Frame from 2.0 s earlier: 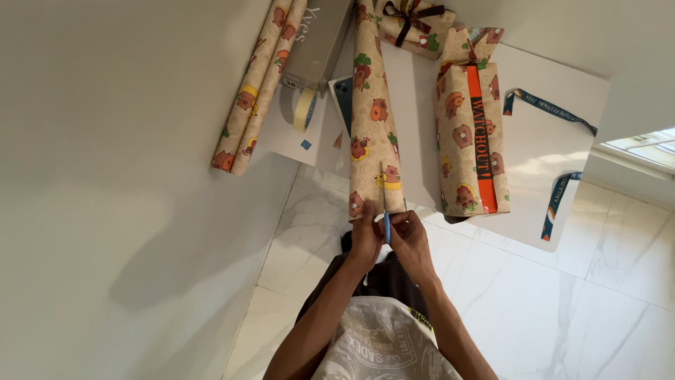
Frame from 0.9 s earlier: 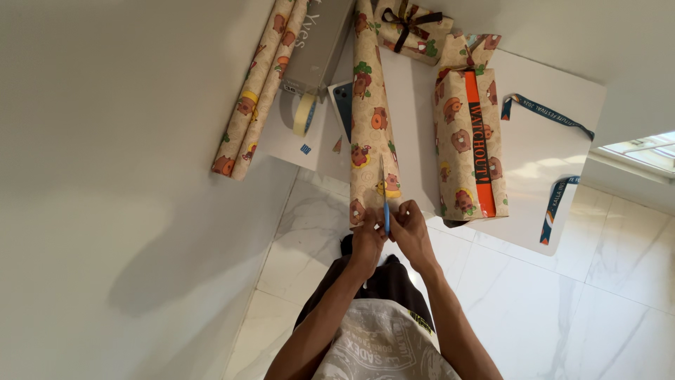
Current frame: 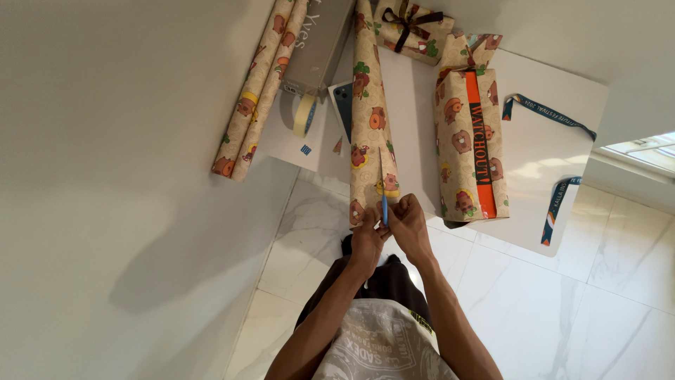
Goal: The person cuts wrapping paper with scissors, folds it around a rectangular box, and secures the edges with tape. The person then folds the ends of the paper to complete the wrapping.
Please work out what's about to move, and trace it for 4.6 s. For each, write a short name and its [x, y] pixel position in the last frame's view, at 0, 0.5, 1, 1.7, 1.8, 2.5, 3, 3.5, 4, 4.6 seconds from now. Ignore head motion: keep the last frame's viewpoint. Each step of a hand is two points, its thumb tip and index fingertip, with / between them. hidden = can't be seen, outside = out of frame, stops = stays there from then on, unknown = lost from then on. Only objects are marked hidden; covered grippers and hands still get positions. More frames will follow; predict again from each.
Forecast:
blue-handled scissors: [384, 191] [383, 182] [382, 177] [381, 176] [379, 177] [424, 190] [425, 196] [421, 187] [423, 193] [437, 194]
curled sheet of capybara-print wrapping paper: [370, 125] [369, 127] [368, 127] [368, 127] [367, 127] [371, 123] [370, 134] [371, 139] [372, 142] [372, 155]
left hand: [368, 210]/[386, 207] [367, 215]/[382, 208] [366, 215]/[382, 208] [367, 214]/[382, 208] [367, 214]/[381, 207] [357, 217]/[374, 207] [357, 229]/[364, 222] [358, 236]/[368, 230] [385, 243]/[377, 249] [389, 200]/[389, 187]
right hand: [382, 204]/[401, 210] [385, 189]/[399, 199] [385, 182]/[398, 192] [383, 184]/[395, 191] [383, 182]/[396, 193] [399, 197]/[412, 193] [405, 195]/[418, 192] [402, 188]/[417, 185] [405, 196]/[415, 191] [409, 208]/[422, 202]

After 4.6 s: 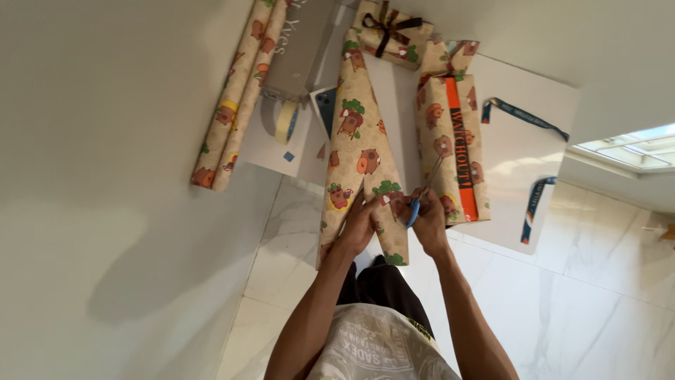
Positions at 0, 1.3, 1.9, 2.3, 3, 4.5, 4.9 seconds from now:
blue-handled scissors: [426, 189] [481, 161] [468, 192] [460, 194] [454, 177] [425, 117] [411, 119]
curled sheet of capybara-print wrapping paper: [361, 150] [418, 121] [404, 143] [403, 128] [398, 114] [394, 110] [393, 111]
left hand: [378, 196]/[378, 182] [414, 168]/[416, 154] [367, 166]/[383, 163] [402, 140]/[389, 119] [399, 118]/[384, 102] [401, 121]/[390, 105] [398, 121]/[387, 108]
right hand: [398, 203]/[411, 197] [451, 178]/[465, 170] [449, 206]/[459, 200] [442, 211]/[449, 203] [445, 191]/[454, 177] [428, 130]/[433, 102] [416, 136]/[415, 111]

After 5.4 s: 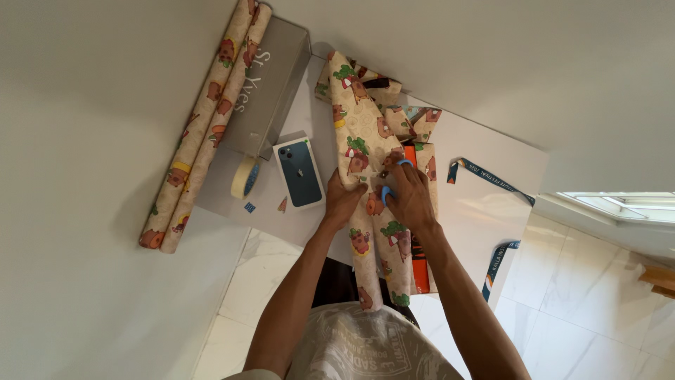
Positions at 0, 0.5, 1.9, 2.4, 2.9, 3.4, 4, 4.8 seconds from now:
blue-handled scissors: [383, 176] [386, 174] [411, 231] [398, 232] [362, 239] [345, 243] [362, 216] [384, 204]
curled sheet of capybara-print wrapping paper: [367, 169] [368, 170] [358, 197] [345, 211] [330, 204] [319, 215] [317, 212] [334, 215]
left hand: [366, 186]/[360, 168] [365, 189]/[359, 172] [365, 212]/[357, 190] [344, 228]/[330, 199] [318, 227]/[314, 191] [308, 234]/[304, 204] [297, 243]/[288, 207] [318, 242]/[324, 216]
right hand: [387, 193]/[388, 170] [387, 192]/[388, 166] [395, 242]/[404, 229] [373, 245]/[383, 234] [352, 243]/[364, 237] [336, 255]/[346, 239] [345, 224]/[353, 216] [362, 205]/[373, 204]

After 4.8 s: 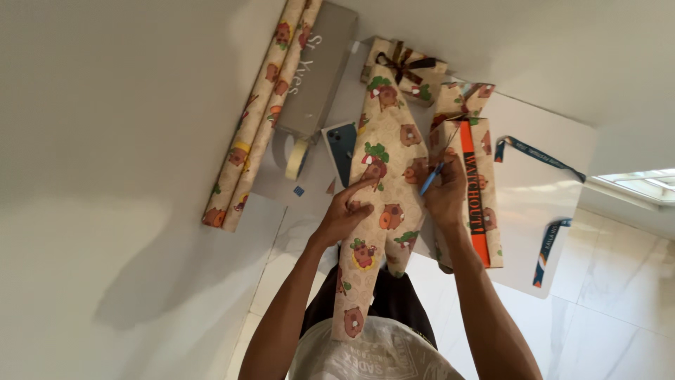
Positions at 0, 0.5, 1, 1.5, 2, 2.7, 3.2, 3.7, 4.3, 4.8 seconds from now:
blue-handled scissors: [440, 166] [542, 188] [560, 210] [534, 199] [534, 236] [509, 298] [507, 288] [502, 280] stops
curled sheet of capybara-print wrapping paper: [388, 179] [469, 196] [512, 225] [501, 215] [490, 211] stops
left hand: [371, 208]/[378, 181] [448, 224]/[459, 196] [494, 251]/[498, 225] [489, 248]/[486, 220] [486, 261]/[490, 230] [481, 260]/[486, 230] [480, 255]/[485, 229] [482, 259]/[483, 234] [477, 258]/[481, 231] [475, 260]/[482, 234]
right hand: [417, 168]/[429, 166] [507, 191]/[528, 186] [540, 212]/[556, 211] [527, 210]/[535, 202] [521, 244]/[536, 234] [503, 300]/[500, 304] [499, 292]/[500, 298] [496, 281]/[498, 288] [494, 278]/[498, 285] [495, 276]/[499, 283]

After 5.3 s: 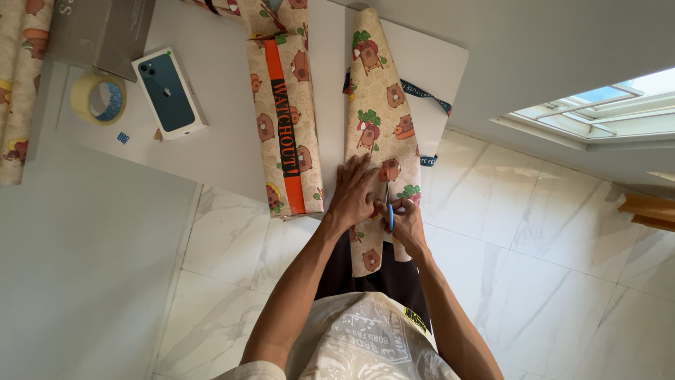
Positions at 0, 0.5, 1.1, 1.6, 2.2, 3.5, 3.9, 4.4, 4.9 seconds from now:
blue-handled scissors: [388, 203] [389, 200] [390, 204] [390, 198] [390, 192] [389, 188] [390, 184] stops
curled sheet of capybara-print wrapping paper: [381, 146] [381, 144] [381, 144] [384, 146] [382, 151] [378, 155] [381, 159] stops
left hand: [369, 196]/[376, 168] [369, 200]/[376, 169] [388, 182]/[369, 158] [366, 164]/[351, 148] [363, 172]/[356, 140] [362, 177]/[360, 148] [363, 183]/[361, 154] stops
right hand: [376, 202]/[386, 213] [377, 200]/[388, 211] [380, 206]/[384, 212] [379, 200]/[387, 211] [378, 194]/[388, 205] [377, 190]/[386, 199] [377, 184]/[384, 194] stops

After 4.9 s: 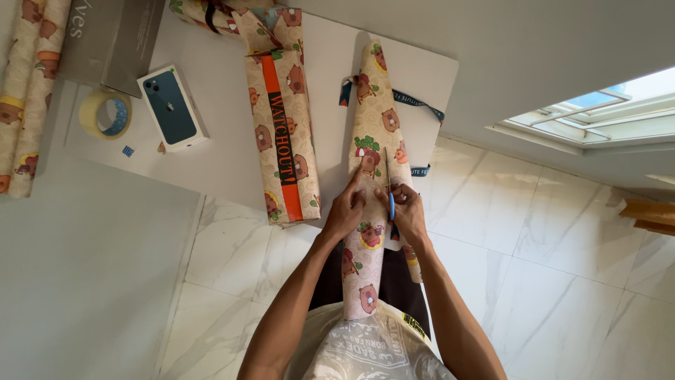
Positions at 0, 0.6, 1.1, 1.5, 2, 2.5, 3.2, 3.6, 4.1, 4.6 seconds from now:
blue-handled scissors: [389, 188] [389, 186] [451, 187] [434, 153] [407, 136] [358, 104] [324, 82] [358, 126] [369, 164] [337, 230]
curled sheet of capybara-print wrapping paper: [378, 169] [376, 173] [383, 177] [369, 172] [324, 126] [277, 65] [271, 52] [293, 94] [318, 137] [315, 140]
left hand: [361, 195]/[359, 163] [359, 200]/[358, 167] [369, 193]/[354, 169] [344, 189]/[344, 168] [278, 139]/[263, 126] [225, 77]/[204, 34] [229, 105]/[283, 102] [280, 108]/[283, 98] [309, 150]/[315, 156] [312, 160]/[323, 168]
right hand: [377, 191]/[387, 202] [376, 189]/[387, 201] [437, 191]/[435, 191] [416, 159]/[423, 153] [372, 145]/[391, 142] [314, 106]/[340, 103] [279, 72]/[308, 75] [326, 113]/[349, 119] [343, 173]/[353, 172] [324, 235]/[329, 235]

